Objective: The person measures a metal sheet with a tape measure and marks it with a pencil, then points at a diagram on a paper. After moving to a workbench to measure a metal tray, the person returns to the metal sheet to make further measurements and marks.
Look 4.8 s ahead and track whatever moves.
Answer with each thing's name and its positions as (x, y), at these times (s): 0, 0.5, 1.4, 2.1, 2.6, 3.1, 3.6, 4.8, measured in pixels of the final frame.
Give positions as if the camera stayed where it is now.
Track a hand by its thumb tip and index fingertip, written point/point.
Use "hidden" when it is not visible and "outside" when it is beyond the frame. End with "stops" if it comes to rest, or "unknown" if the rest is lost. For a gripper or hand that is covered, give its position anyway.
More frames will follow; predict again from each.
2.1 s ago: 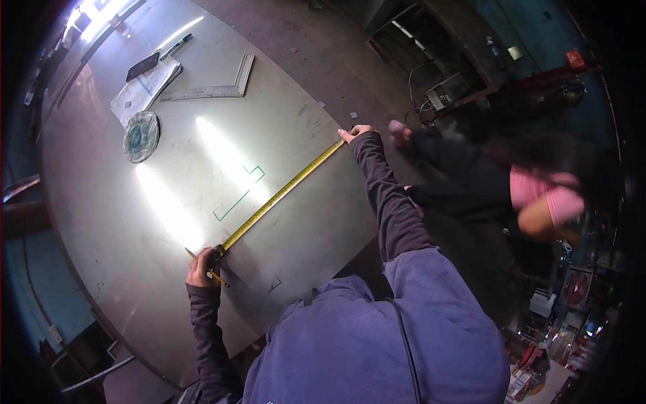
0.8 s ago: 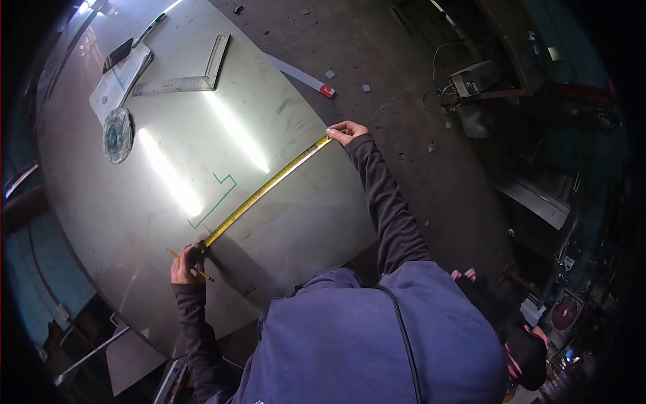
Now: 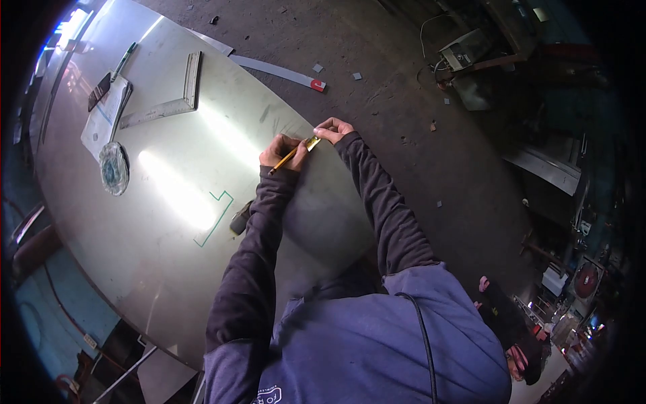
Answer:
yellow tape measure: (243, 215) (245, 208) (306, 149) (250, 293) (242, 303) (271, 250) (290, 153) (288, 148)
yellow pencil: (286, 159) (286, 157) (284, 152) (243, 319) (225, 354) (217, 321) (277, 208) (301, 173)
left hand: (301, 142)/(295, 145) (303, 142)/(296, 145) (287, 128)/(278, 127) (249, 289)/(251, 282) (213, 331)/(210, 320) (204, 295)/(214, 281) (271, 175)/(263, 166) (303, 150)/(295, 154)
right hand: (314, 131)/(317, 129) (313, 129)/(314, 130) (313, 128)/(313, 128) (259, 324)/(250, 319) (253, 295)/(245, 285) (309, 247)/(305, 238) (319, 127)/(325, 122) (314, 130)/(315, 122)

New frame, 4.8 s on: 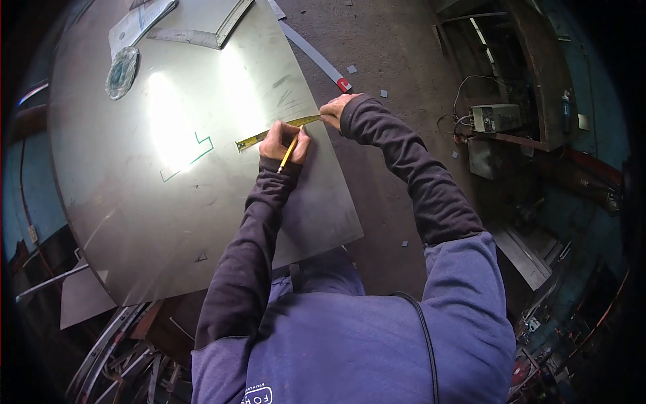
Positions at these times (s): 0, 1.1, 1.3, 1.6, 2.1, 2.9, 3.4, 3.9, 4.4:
yellow pencil: (289, 151) (287, 152) (288, 151) (288, 151) (285, 149) (258, 152) (252, 153) (253, 154) (262, 157)
left hand: (302, 130)/(292, 131) (300, 131)/(289, 133) (298, 133)/(288, 133) (298, 133)/(288, 133) (299, 130)/(290, 130) (270, 133)/(263, 130) (263, 136)/(257, 132) (262, 137)/(258, 134) (268, 132)/(262, 118)

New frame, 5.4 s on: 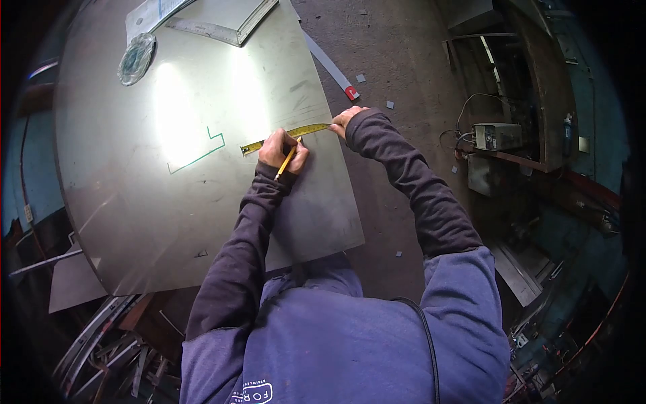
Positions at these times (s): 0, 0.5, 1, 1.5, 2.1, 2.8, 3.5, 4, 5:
yellow tape measure: (294, 132) (295, 132) (295, 132) (294, 132) (218, 170) (195, 221) (230, 246) (207, 263) (205, 261)
yellow pencil: (288, 160) (282, 153) (285, 156) (260, 159) (130, 225) (123, 289) (143, 284) (148, 283) (147, 280)
left hand: (298, 145)/(289, 144) (296, 144)/(287, 142) (299, 141)/(290, 138) (276, 137)/(272, 131) (140, 207)/(140, 205) (117, 277)/(115, 274) (150, 277)/(146, 269) stops
right hand: (331, 127)/(337, 125) (332, 127)/(338, 125) (331, 126)/(336, 124) (323, 130)/(335, 128) (306, 140)/(321, 134) (271, 199)/(283, 193) (312, 229)/(323, 221) stops

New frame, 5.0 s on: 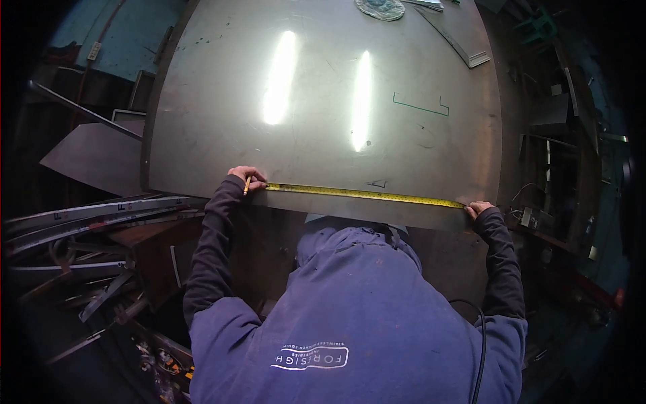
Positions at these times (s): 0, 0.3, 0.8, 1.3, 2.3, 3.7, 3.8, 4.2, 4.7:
yellow tape measure: (366, 195) (367, 194) (385, 197) (404, 203) (382, 191) (412, 172) (414, 170) (408, 191) (389, 205)
yellow pencil: (247, 185) (250, 184) (245, 183) (239, 182) (239, 216) (315, 170) (314, 169) (320, 189) (343, 203)
left hand: (262, 184)/(261, 177) (263, 186)/(260, 181) (257, 184)/(252, 181) (255, 180)/(252, 180) (239, 200)/(239, 196) (325, 156)/(324, 153) (325, 156)/(324, 153) (335, 176)/(331, 171) (357, 197)/(348, 192)
right hand: (467, 207)/(472, 209) (467, 207)/(472, 209) (471, 209)/(474, 211) (486, 218)/(488, 220) (488, 216)/(493, 220) (491, 189)/(495, 192) (492, 187)/(495, 191) (491, 213)/(490, 209) (495, 226)/(497, 227)

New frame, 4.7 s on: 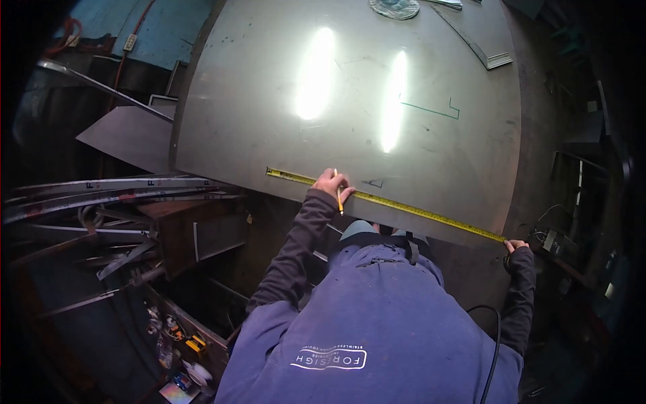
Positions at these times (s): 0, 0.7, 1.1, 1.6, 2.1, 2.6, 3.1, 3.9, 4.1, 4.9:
yellow tape measure: (389, 203) (389, 199) (392, 201) (412, 207) (412, 205) (411, 204) (409, 203) (404, 201) (403, 201) (414, 148)
yellow pencil: (338, 195) (342, 194) (340, 194) (335, 193) (335, 192) (336, 193) (337, 194) (337, 193) (338, 195) (325, 141)
left hand: (352, 191)/(344, 185) (355, 189)/(346, 182) (355, 190)/(346, 183) (351, 187)/(344, 181) (350, 186)/(343, 181) (352, 186)/(344, 182) (351, 186)/(344, 181) (350, 185)/(345, 181) (351, 186)/(346, 182) (337, 127)/(332, 124)
right hand: (506, 242)/(508, 243) (504, 241)/(506, 243) (505, 241)/(506, 244) (504, 241)/(506, 243) (502, 239)/(505, 241) (501, 236)/(505, 238) (502, 235)/(505, 240) (501, 234)/(505, 240) (502, 234)/(505, 236) (509, 183)/(513, 191)

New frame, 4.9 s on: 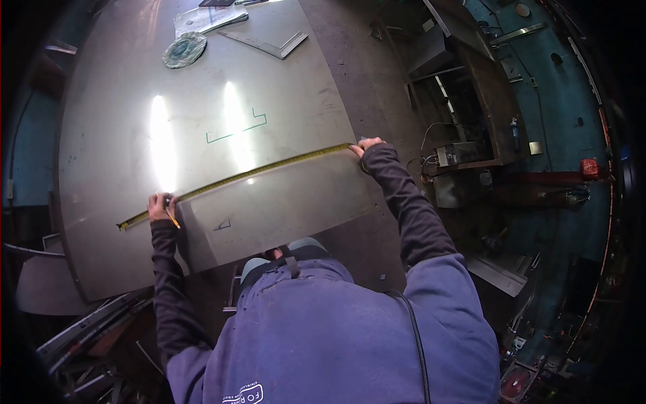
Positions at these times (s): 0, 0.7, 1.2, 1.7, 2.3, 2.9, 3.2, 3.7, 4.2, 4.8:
yellow tape measure: (240, 176) (235, 145) (234, 145) (231, 145) (232, 144) (232, 144) (232, 144) (232, 160) (252, 234) (259, 229)
yellow pencil: (171, 215) (156, 183) (148, 182) (144, 181) (147, 181) (146, 181) (146, 180) (149, 197) (208, 249) (208, 250)
left hand: (174, 198)/(168, 197) (163, 171)/(158, 169) (159, 169)/(153, 167) (154, 170)/(149, 168) (157, 169)/(151, 166) (158, 169)/(151, 167) (156, 170)/(151, 167) (158, 184)/(152, 181) (214, 242)/(205, 239) (214, 241)/(207, 239)
right hand: (350, 146)/(361, 148) (332, 121)/(345, 123) (332, 121)/(348, 121) (331, 122)/(349, 122) (334, 121)/(348, 124) (333, 123)/(350, 120) (332, 122)/(349, 118) (337, 135)/(350, 129) (383, 200)/(393, 199) (380, 196)/(389, 194)

